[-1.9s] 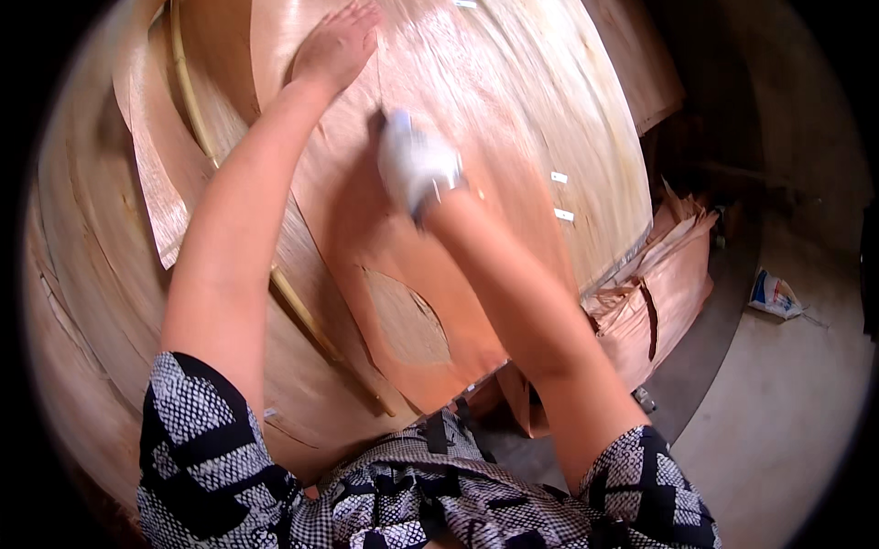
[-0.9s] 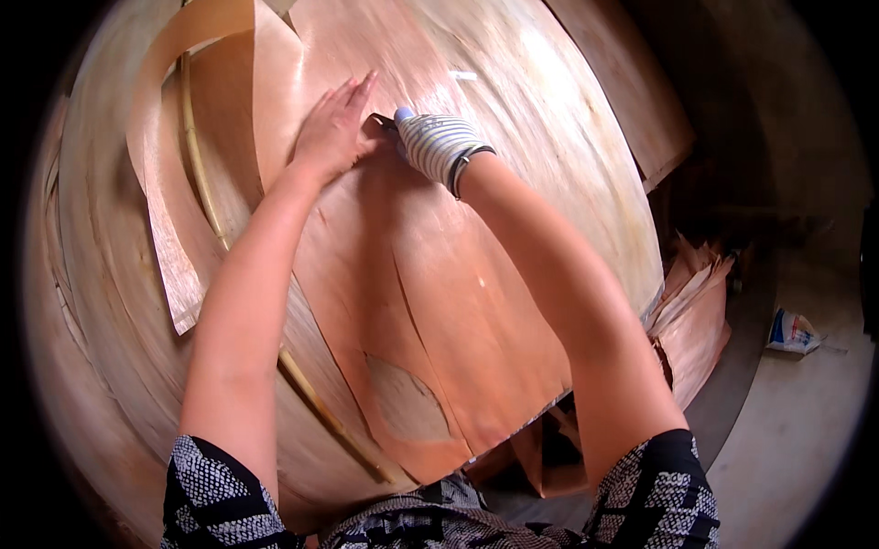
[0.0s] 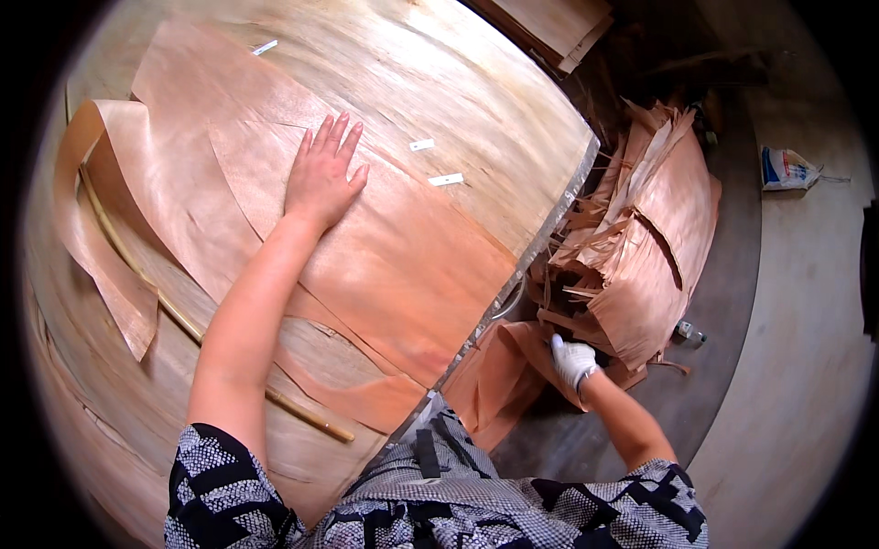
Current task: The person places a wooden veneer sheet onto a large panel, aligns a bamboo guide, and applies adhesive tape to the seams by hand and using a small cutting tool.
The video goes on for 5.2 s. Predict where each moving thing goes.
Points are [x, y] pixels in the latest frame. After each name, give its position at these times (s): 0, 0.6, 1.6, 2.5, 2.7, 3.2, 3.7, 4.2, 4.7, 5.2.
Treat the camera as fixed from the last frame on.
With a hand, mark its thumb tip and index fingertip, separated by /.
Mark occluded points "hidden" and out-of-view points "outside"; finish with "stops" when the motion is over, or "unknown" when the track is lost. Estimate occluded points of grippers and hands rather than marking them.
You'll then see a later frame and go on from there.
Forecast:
black cutting knife: [549, 335] [375, 277] [360, 272] [372, 300] stops
large reddish veneer sheet: [227, 220] [209, 214] [113, 304] [119, 342] stops
pointed arch-shaped veneer patch: [385, 261] [346, 201] [363, 220] [370, 239] [370, 239] [370, 239] [360, 232] stops
white tape strip: hidden hidden hidden [430, 394] [485, 405] [561, 198] [387, 90] [226, 130] [202, 132] [214, 127]
left hand: [358, 164]/[353, 123] [159, 165]/[144, 183] [91, 370]/[98, 366] [356, 470]/[346, 454] [360, 468]/[349, 454] [341, 323]/[321, 297] [239, 177]/[200, 174] [233, 160]/[205, 139] [256, 127]/[244, 111] [270, 223]/[243, 210]
right hand: [542, 336]/[548, 328] [393, 280]/[397, 270] [376, 274]/[385, 256] [428, 382]/[424, 380] [494, 357]/[481, 362] [559, 194]/[543, 185] [336, 80]/[344, 86] [231, 129]/[246, 109] [256, 68]/[261, 68] [270, 187]/[284, 161]

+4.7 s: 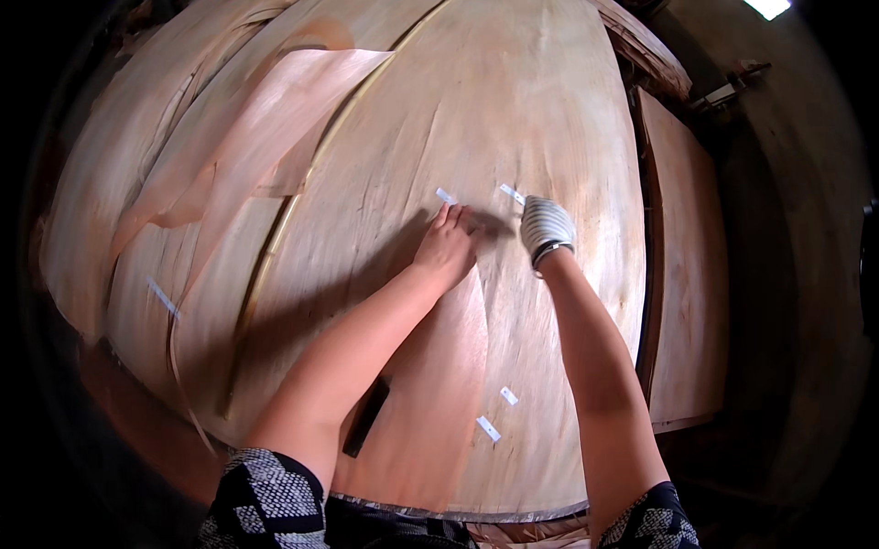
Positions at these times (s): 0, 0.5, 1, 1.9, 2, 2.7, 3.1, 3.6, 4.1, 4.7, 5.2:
long white tape strip: hidden hidden hidden hidden hidden [367, 523] [390, 545] outside [433, 529] [456, 506] [502, 547]
left hand: [466, 245]/[476, 225] [392, 298]/[394, 268] [243, 441]/[246, 429] [279, 433]/[269, 421] [280, 430]/[269, 418] outside/[392, 544] [365, 528]/[392, 517] outside/[430, 536] [410, 501]/[424, 485] [448, 536]/[466, 514] outside
right hand: [515, 216]/[516, 218] [422, 284]/[446, 284] [462, 516]/[461, 520] outside outside outside [389, 548]/[388, 546] outside [440, 478]/[451, 473] [490, 548]/[493, 544] [523, 541]/[514, 539]

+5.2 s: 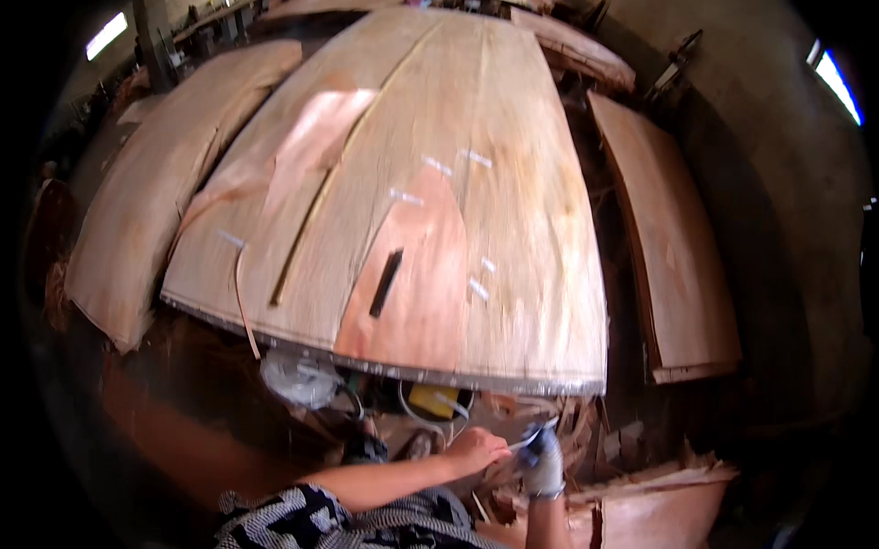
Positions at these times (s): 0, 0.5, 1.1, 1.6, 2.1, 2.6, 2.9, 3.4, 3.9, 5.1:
long white tape strip: [526, 439] [508, 364] [470, 346] [420, 334] [372, 343] [403, 359] [399, 365] [403, 353] [411, 360] [403, 347]
left hand: [508, 454]/[501, 453] [464, 332]/[467, 311] [388, 297]/[389, 279] [373, 293]/[371, 276] [342, 360]/[335, 329] unknown
right hand: [546, 429]/[537, 430] [490, 318]/[490, 323] [447, 307]/[445, 307] [396, 265]/[403, 267] [381, 344]/[387, 346] [480, 389]/[476, 386] [438, 368]/[434, 358] [460, 364]/[462, 371] [492, 385]/[495, 385] [490, 407]/[490, 401]

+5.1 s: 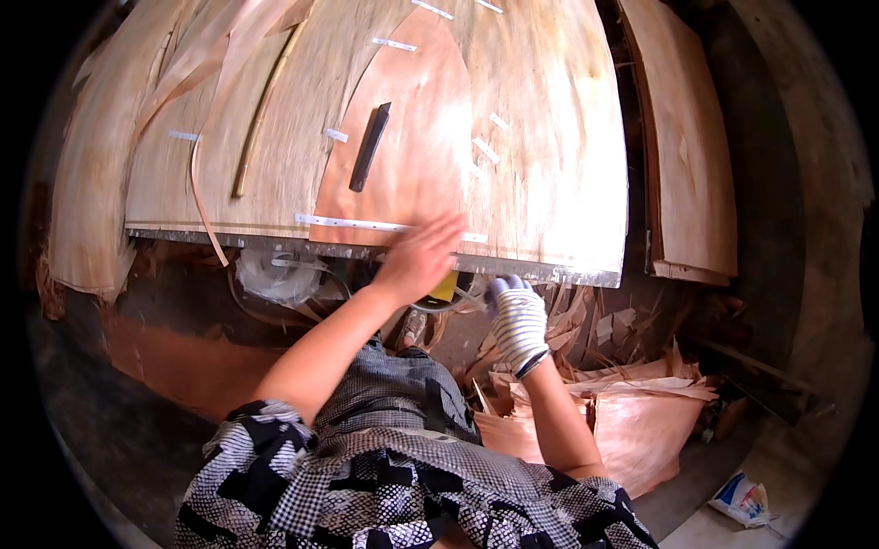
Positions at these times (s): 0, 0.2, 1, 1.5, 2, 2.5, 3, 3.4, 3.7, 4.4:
black cutting knife: [369, 147] [369, 147] [377, 141] [336, 288] [166, 291] [77, 295] [90, 176] [153, 114] [87, 138] [171, 20]
large reddish veneer sheet: [222, 48] [222, 48] [222, 48] [222, 48] [222, 48] [222, 48] [222, 48] [211, 21] [129, 56] [180, 6]
white perforated tape strip: hidden hidden hidden hidden hidden [88, 305] [90, 283] [74, 245] [87, 166] hidden
left hand: [451, 255]/[465, 228] [389, 266]/[397, 234] [380, 180]/[365, 175] [345, 340]/[330, 331] [182, 331]/[184, 329] [126, 221]/[130, 223] [94, 214]/[97, 213] [96, 189]/[100, 188] [121, 105]/[134, 91] [122, 43]/[126, 39]
right hand: [494, 295]/[494, 288] [415, 274]/[416, 259] [454, 286]/[456, 273] [334, 282]/[333, 275] [179, 295]/[178, 278] [87, 308]/[94, 305] [98, 177]/[102, 165] [164, 121]/[174, 97] [99, 146]/[104, 123] [171, 31]/[186, 37]

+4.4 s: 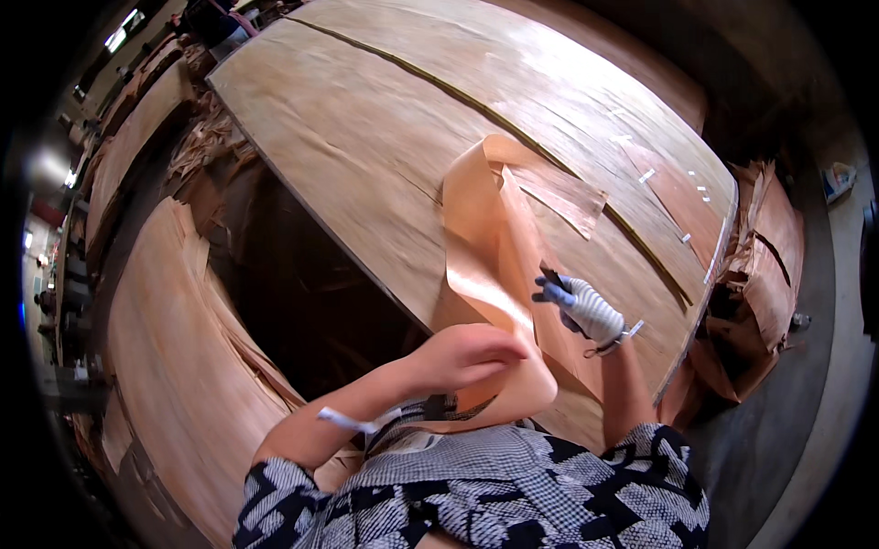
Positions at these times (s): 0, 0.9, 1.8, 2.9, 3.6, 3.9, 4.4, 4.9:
black cutting knife: [555, 279] [784, 347] [565, 315] [513, 215] [488, 237] [479, 231] [400, 171] [440, 239]
large reddish veneer sheet: [497, 268] [594, 250] [467, 172] [413, 254] [417, 269] [411, 252] [413, 274] [413, 274]
white perforated tape strip: [350, 421] [437, 215] [269, 183] [322, 284] [353, 275] [350, 233] [353, 239] [361, 254]
left hand: [502, 369]/[525, 353] [517, 237]/[555, 195] [320, 113]/[335, 103] [399, 233]/[396, 203] [434, 240]/[445, 206] [398, 174]/[399, 154] [392, 174]/[395, 153] [440, 219]/[449, 203]
right hand: [543, 293]/[540, 288] [783, 333]/[784, 328] [569, 314]/[581, 294] [514, 225]/[521, 214] [484, 247]/[490, 238] [478, 236]/[480, 242] [409, 176]/[414, 178] [451, 247]/[453, 247]

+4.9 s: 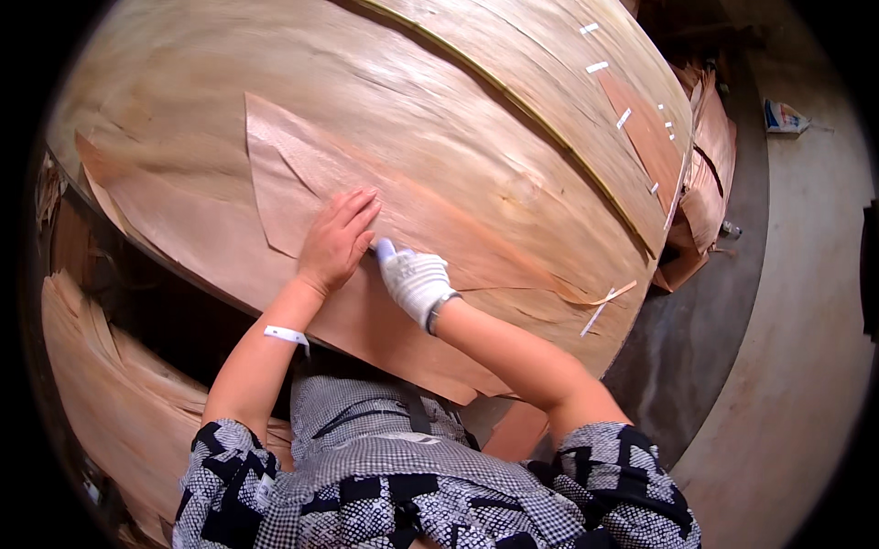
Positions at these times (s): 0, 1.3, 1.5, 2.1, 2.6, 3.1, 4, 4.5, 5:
black cutting knife: [374, 248] [518, 308] [546, 292] [431, 250] [431, 245] [448, 292] [508, 340] [507, 296] [347, 185]
large reddish veneer sheet: [343, 268] [343, 268] [343, 268] [333, 262] [305, 262] [265, 248] stops
white perforated tape strip: [293, 336] [302, 336] [300, 332] [296, 348] [267, 428] [241, 395] [469, 364] [482, 331] [330, 244]
left hand: [374, 235]/[380, 205] [364, 232]/[375, 207] [358, 231]/[368, 203] [369, 254]/[355, 205] [334, 360]/[338, 352] [319, 261]/[330, 253] [454, 283]/[470, 276] [475, 285]/[494, 265] [277, 210]/[282, 179]
right hand: [394, 261]/[394, 255] [521, 322]/[527, 319] [542, 291]/[550, 288] [443, 264]/[444, 252] [441, 259]/[442, 247] [433, 290]/[426, 274] [508, 320]/[507, 306] [507, 286]/[507, 296] [330, 191]/[331, 194]

